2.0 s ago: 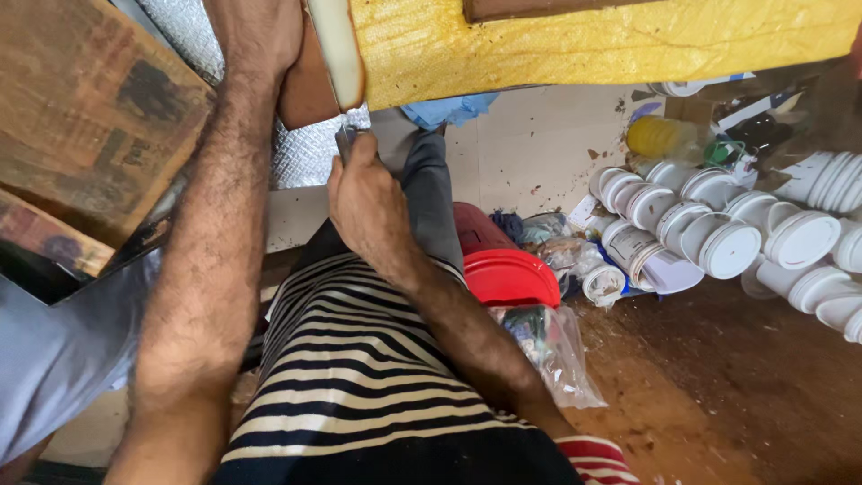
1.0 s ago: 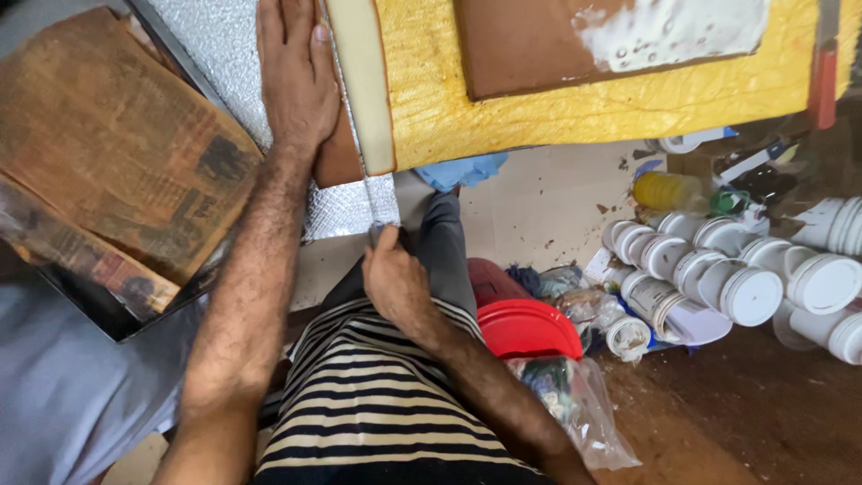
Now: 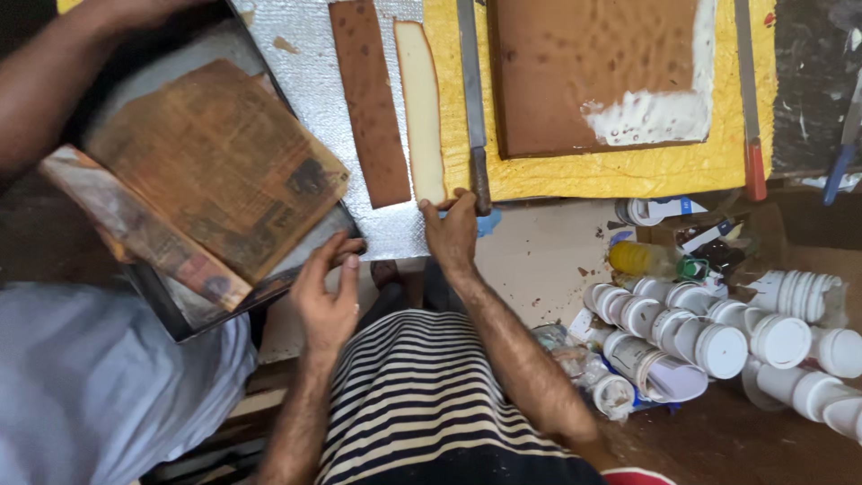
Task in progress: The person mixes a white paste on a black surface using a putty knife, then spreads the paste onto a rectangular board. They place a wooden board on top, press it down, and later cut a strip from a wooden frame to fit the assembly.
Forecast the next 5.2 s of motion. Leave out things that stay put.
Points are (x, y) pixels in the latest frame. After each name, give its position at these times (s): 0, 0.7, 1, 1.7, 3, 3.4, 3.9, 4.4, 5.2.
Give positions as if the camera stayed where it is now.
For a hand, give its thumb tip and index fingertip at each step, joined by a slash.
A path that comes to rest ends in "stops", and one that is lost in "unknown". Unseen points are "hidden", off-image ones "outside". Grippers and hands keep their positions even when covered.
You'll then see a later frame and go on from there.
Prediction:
thin pale sponge cake slice: (420, 110) (382, 64) (463, 59) (718, 94) (660, 68) (692, 45) (718, 62) (763, 25) outside
left hand: (353, 256)/(342, 230) (254, 280)/(246, 250) (315, 245)/(290, 195) (671, 213)/(660, 194) (683, 193)/(665, 202) (744, 87)/(718, 25) (760, 63)/(701, 5) (721, 209)/(701, 110) (717, 198)/(709, 93)
right hand: (423, 202)/(457, 191) (435, 28)/outside outside (779, 2)/outside unknown

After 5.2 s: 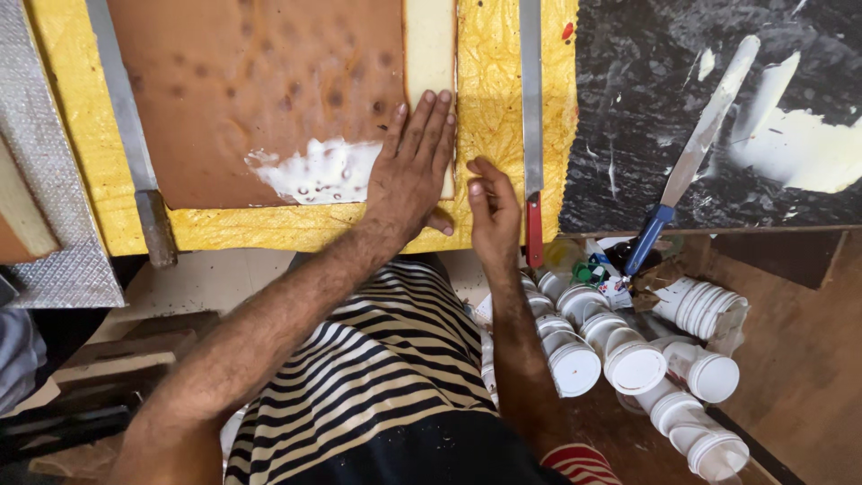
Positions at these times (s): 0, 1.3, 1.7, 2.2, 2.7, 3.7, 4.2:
long knife with dark handle: (124, 108) (124, 108) (124, 108) (124, 108) (124, 108) (113, 103) (20, 77)
left hand: (444, 233)/(447, 114) (449, 89)/outside (449, 97)/outside (425, 172)/(418, 46) (225, 158)/(173, 63) outside outside
right hand: (471, 185)/(477, 161) (592, 146)/(619, 102) (569, 186)/(598, 163) (557, 165)/(594, 133) (497, 199)/(508, 191) (87, 265)/(115, 209) outside/(40, 244)

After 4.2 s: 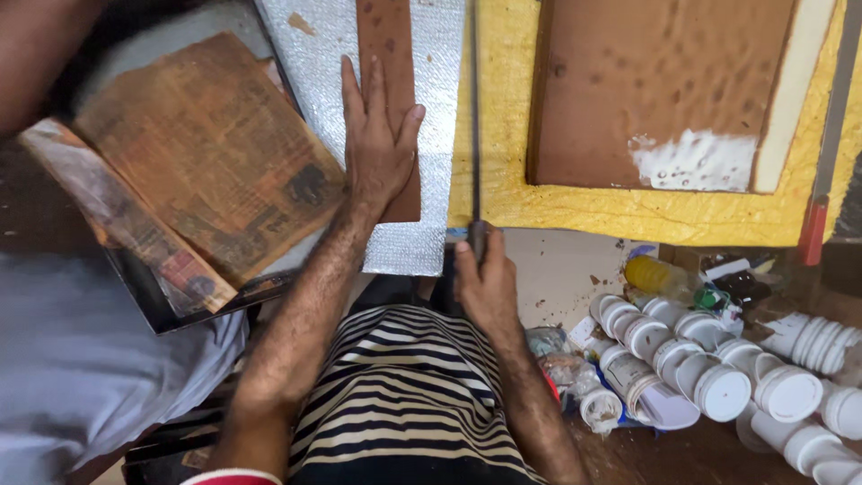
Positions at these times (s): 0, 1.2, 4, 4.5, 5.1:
long knife with dark handle: (475, 128) (416, 177) (408, 182) (402, 173) (405, 180)
left hand: (419, 110)/(375, 59) (402, 107)/(403, 96) unknown
right hand: (465, 246)/(474, 237) (408, 252)/(425, 257) (401, 229)/(421, 226) (398, 227)/(420, 224) (399, 238)/(421, 230)

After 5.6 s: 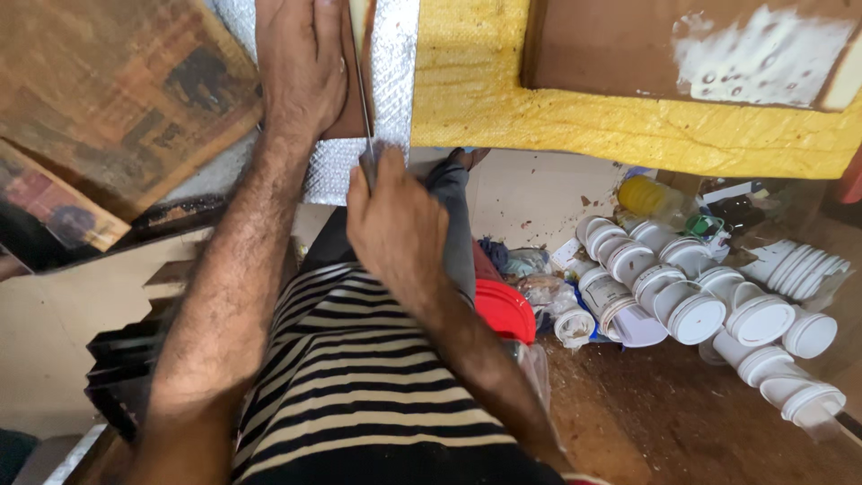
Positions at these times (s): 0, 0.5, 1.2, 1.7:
long knife with dark handle: (361, 81) (349, 120) (339, 97) (485, 30)
left hand: outside outside outside (370, 160)/(331, 15)
right hand: (354, 176)/(383, 177) (341, 197)/(370, 192) (347, 210)/(376, 200) (455, 132)/(481, 130)

